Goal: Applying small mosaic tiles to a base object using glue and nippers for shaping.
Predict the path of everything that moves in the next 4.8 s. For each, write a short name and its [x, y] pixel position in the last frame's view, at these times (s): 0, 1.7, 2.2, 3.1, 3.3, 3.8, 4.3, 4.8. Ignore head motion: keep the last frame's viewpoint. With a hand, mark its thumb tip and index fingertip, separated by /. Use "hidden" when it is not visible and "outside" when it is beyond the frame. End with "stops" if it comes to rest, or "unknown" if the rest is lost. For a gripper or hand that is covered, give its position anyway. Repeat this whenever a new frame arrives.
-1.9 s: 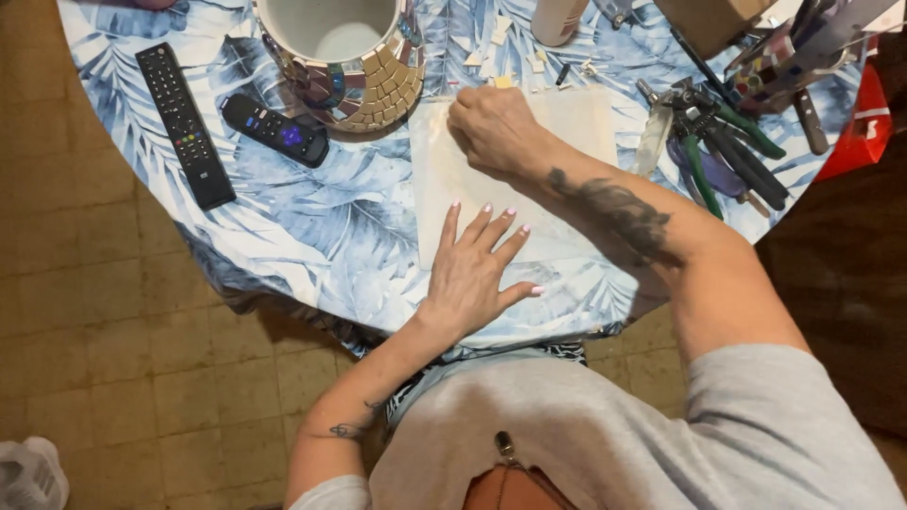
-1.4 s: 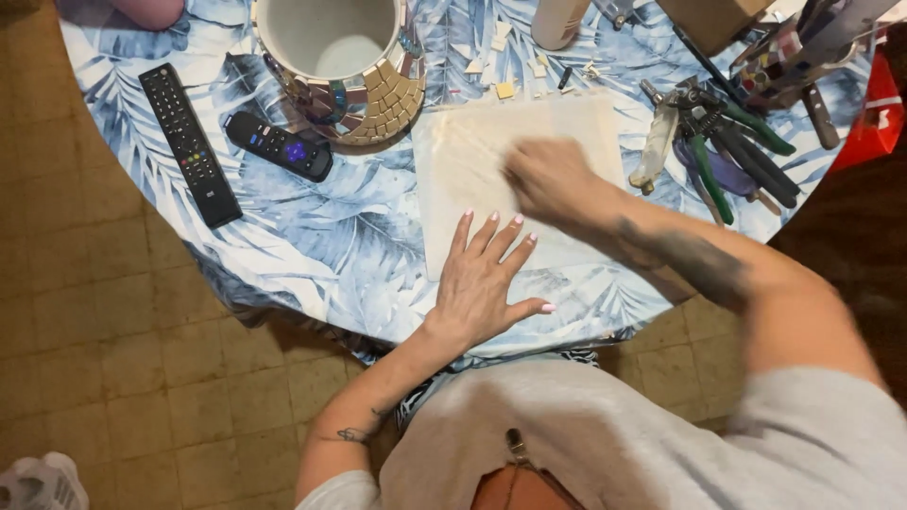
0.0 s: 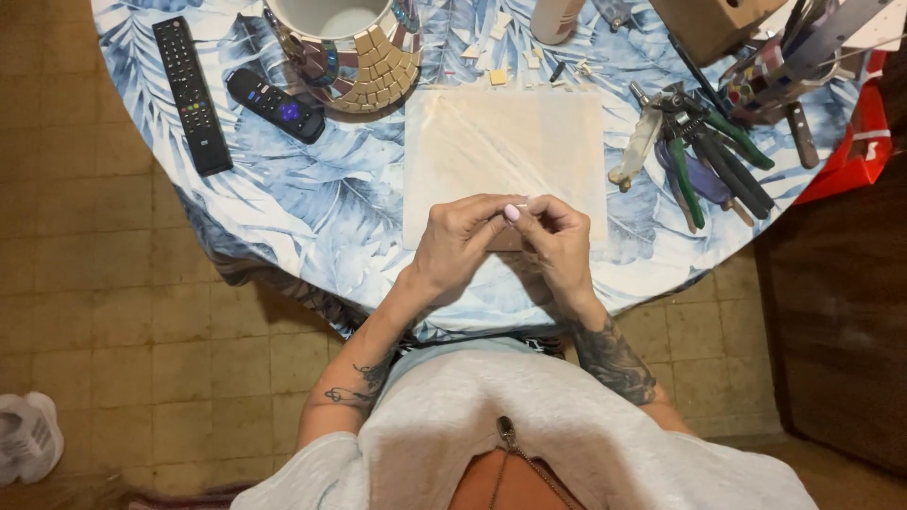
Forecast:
white glue bottle with black nozzle: [556, 18] outside [652, 41] [692, 74] [688, 74] [686, 71] [693, 76] [683, 75]
small mosaic tile: [519, 203] [501, 199] [498, 180] stops
left hand: [511, 213]/[525, 200] [506, 210]/[503, 201] [500, 190]/[498, 175] stops
right hand: [510, 210]/[513, 225] outside [577, 121]/outside [566, 161]/[623, 55] [567, 156]/[644, 39] [576, 145]/[668, 45] [572, 146]/[615, 76] [557, 160]/[598, 65]

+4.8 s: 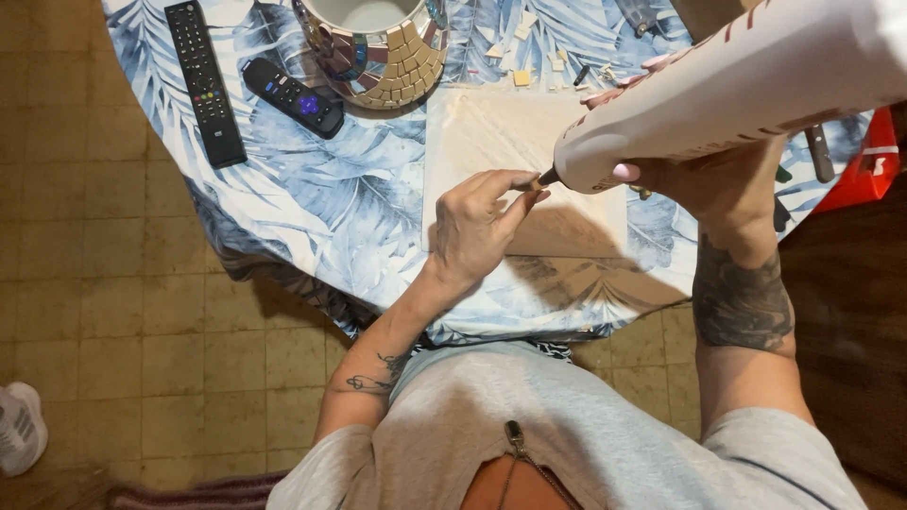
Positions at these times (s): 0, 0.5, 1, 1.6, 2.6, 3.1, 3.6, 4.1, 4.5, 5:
white glue bottle with black nozzle: [737, 82] [727, 83] [718, 85] [713, 70] [717, 68] [703, 63] stops
small mosaic tile: [536, 184] [532, 183] [527, 184] [528, 180] [522, 177] [516, 176] stops
left hand: [543, 191]/[533, 177] [540, 191]/[531, 177] [537, 192]/[525, 177] [534, 187]/[529, 173] [523, 185]/[523, 175] [513, 183]/[514, 175] stops
right hand: [612, 165]/[665, 68] [603, 177]/[649, 68] [610, 166]/[702, 74] [599, 153]/[650, 67] [596, 156]/[621, 90] [586, 167]/[621, 76] [592, 170]/[625, 73] [597, 165]/[627, 76] [600, 161]/[639, 68] [598, 162]/[659, 59]

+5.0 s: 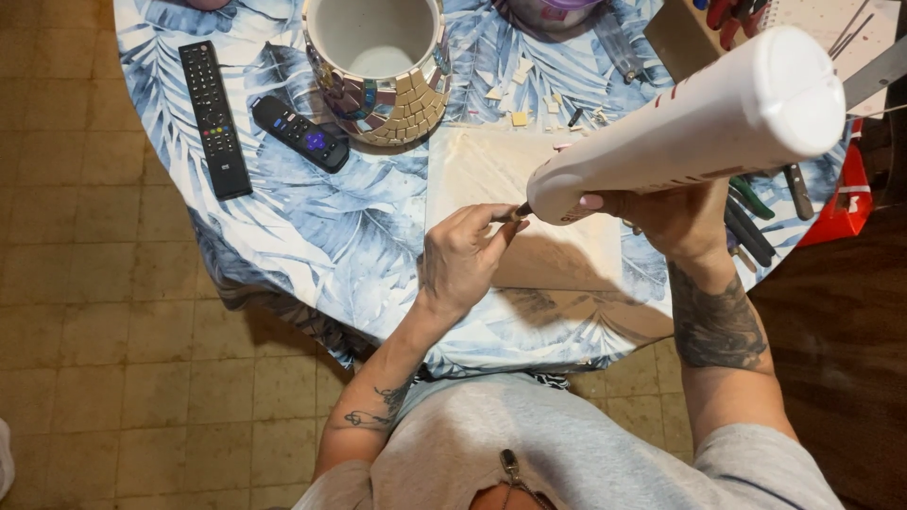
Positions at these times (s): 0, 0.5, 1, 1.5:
right hand: [598, 206]/[653, 115] [597, 204]/[671, 109] [597, 201]/[681, 103] [597, 192]/[704, 102]

